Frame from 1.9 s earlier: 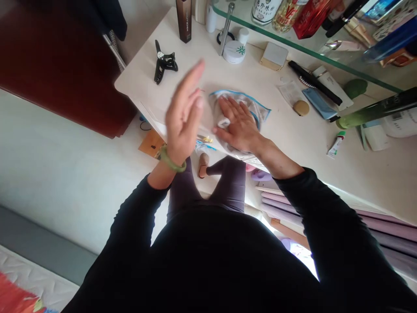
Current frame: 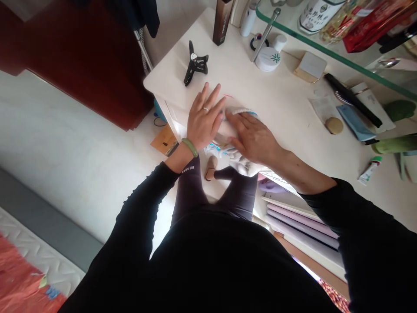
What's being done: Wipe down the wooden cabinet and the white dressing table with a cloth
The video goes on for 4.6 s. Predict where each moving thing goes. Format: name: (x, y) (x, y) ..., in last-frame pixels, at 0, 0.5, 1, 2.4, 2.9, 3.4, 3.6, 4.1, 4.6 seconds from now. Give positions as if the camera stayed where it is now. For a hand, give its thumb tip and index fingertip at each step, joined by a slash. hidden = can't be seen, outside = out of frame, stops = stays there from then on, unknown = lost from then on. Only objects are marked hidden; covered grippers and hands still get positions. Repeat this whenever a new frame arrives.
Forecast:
grey cloth with blue trim: (236, 139) (234, 134) (234, 135) (238, 128) (250, 112) (266, 105) stops
round gold compact: (334, 125) (334, 125) (334, 125) (334, 125) (334, 125) (338, 122) (336, 120) (327, 131) (314, 118)
clear flat plastic packet: (323, 109) (323, 109) (323, 109) (323, 109) (323, 109) (323, 109) (323, 109) (307, 114) (303, 108)
left hand: (226, 114)/(228, 100) (227, 113)/(228, 95) (226, 115)/(228, 92) (233, 119)/(224, 82) (276, 138)/(273, 115) (284, 113)/(287, 92) (291, 112)/(286, 90) (290, 110)/(286, 88) (292, 103)/(289, 91)
right hand: (225, 136)/(222, 111) (223, 136)/(219, 111) (222, 139)/(219, 112) (224, 88)/(231, 73) (277, 83)/(274, 76) (325, 119)/(328, 105) (321, 117)/(317, 107) (321, 133)/(331, 109) (300, 116)/(313, 106)

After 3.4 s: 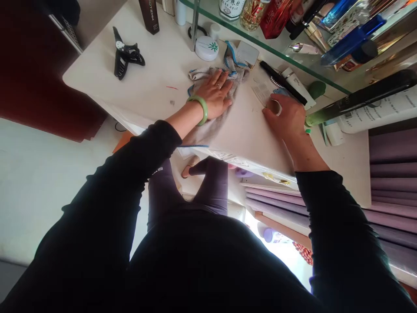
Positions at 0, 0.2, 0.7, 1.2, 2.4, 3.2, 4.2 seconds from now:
round gold compact: (274, 107) (271, 105) (267, 115) (256, 105) (245, 150) (237, 170) (232, 180)
clear flat plastic packet: (261, 91) (261, 91) (251, 103) (247, 97) (237, 138) (231, 159) (228, 170)
small green and white tube: (308, 130) (308, 130) (308, 130) (308, 130) (308, 130) (297, 101) (270, 100)
left hand: (232, 104)/(232, 83) (237, 102)/(231, 82) (236, 100)/(230, 79) (235, 93)/(233, 82) (251, 152)/(242, 142) (241, 173)/(235, 163) (235, 181)/(229, 175)
right hand: (264, 105)/(267, 93) (260, 104)/(259, 95) (263, 118)/(268, 96) (245, 105)/(255, 95) unknown

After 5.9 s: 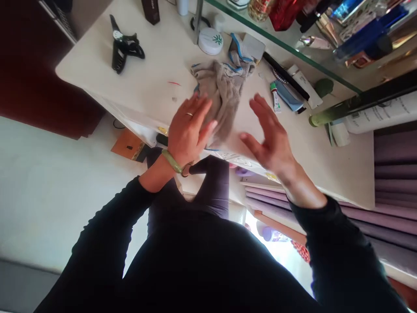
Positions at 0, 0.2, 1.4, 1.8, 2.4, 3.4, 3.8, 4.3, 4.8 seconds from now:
grey cloth with blue trim: (223, 94) (210, 107) (235, 113) (234, 115) (204, 109) (203, 107) (200, 107) (215, 108) (208, 108)
round white jar with green leaf print: (210, 41) (210, 41) (214, 32) (203, 73) (179, 87) (175, 81) (178, 87) (174, 78) (156, 76)
left hand: (215, 122)/(217, 103) (184, 87)/(181, 62) (245, 51)/(231, 25) (213, 89)/(205, 59) (190, 98)/(177, 53) (199, 93)/(172, 45) (195, 96)/(170, 47) (188, 88)/(169, 48) (177, 88)/(158, 57)
right hand: (236, 136)/(244, 103) (192, 91)/(200, 66) (221, 92)/(226, 75) (221, 91)/(225, 76) (181, 80)/(179, 61) (178, 82)/(171, 60) (185, 103)/(174, 83) (206, 86)/(204, 76) (188, 92)/(179, 73)

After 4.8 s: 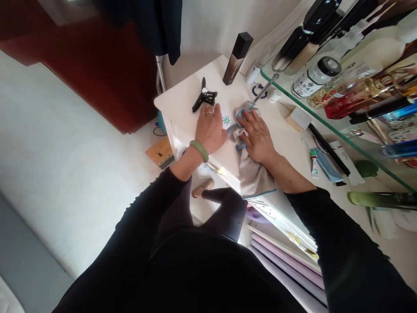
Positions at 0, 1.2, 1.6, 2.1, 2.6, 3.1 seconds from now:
grey cloth with blue trim: (253, 152) (263, 160) (258, 154) (268, 172) (285, 158) (258, 151)
round white jar with green leaf print: (223, 120) (212, 117) stops
left hand: (229, 127)/(224, 103) (224, 123)/(224, 107) (227, 124)/(227, 109) (249, 128)/(251, 122) (240, 193)/(251, 182) (210, 186)/(220, 172)
right hand: (238, 133)/(235, 117) (258, 149)/(255, 137) (240, 143)/(246, 118) (259, 162)/(250, 147) (316, 127)/(295, 122) (242, 145)/(241, 130)

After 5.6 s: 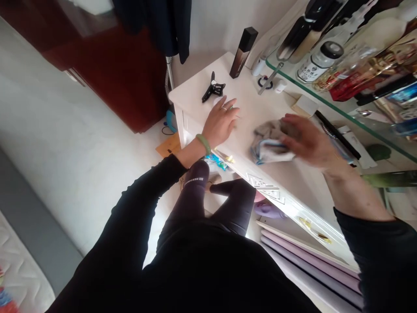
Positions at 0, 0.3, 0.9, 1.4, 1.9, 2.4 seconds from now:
grey cloth with blue trim: (272, 143) (260, 121) (272, 127) (277, 111) stops
small white bottle: (280, 86) (280, 86) (280, 86) (280, 86) (279, 87) (260, 114)
left hand: (241, 118)/(242, 115) (230, 113)/(236, 110) (244, 107)/(249, 104) (255, 92)/(263, 87) (242, 117)/(247, 115) (252, 120)/(259, 109)
right hand: (278, 137)/(276, 117) (244, 130)/(240, 114) (272, 140)/(261, 128) (278, 105)/(285, 93) (276, 91)/(281, 87) (257, 119)/(263, 109)

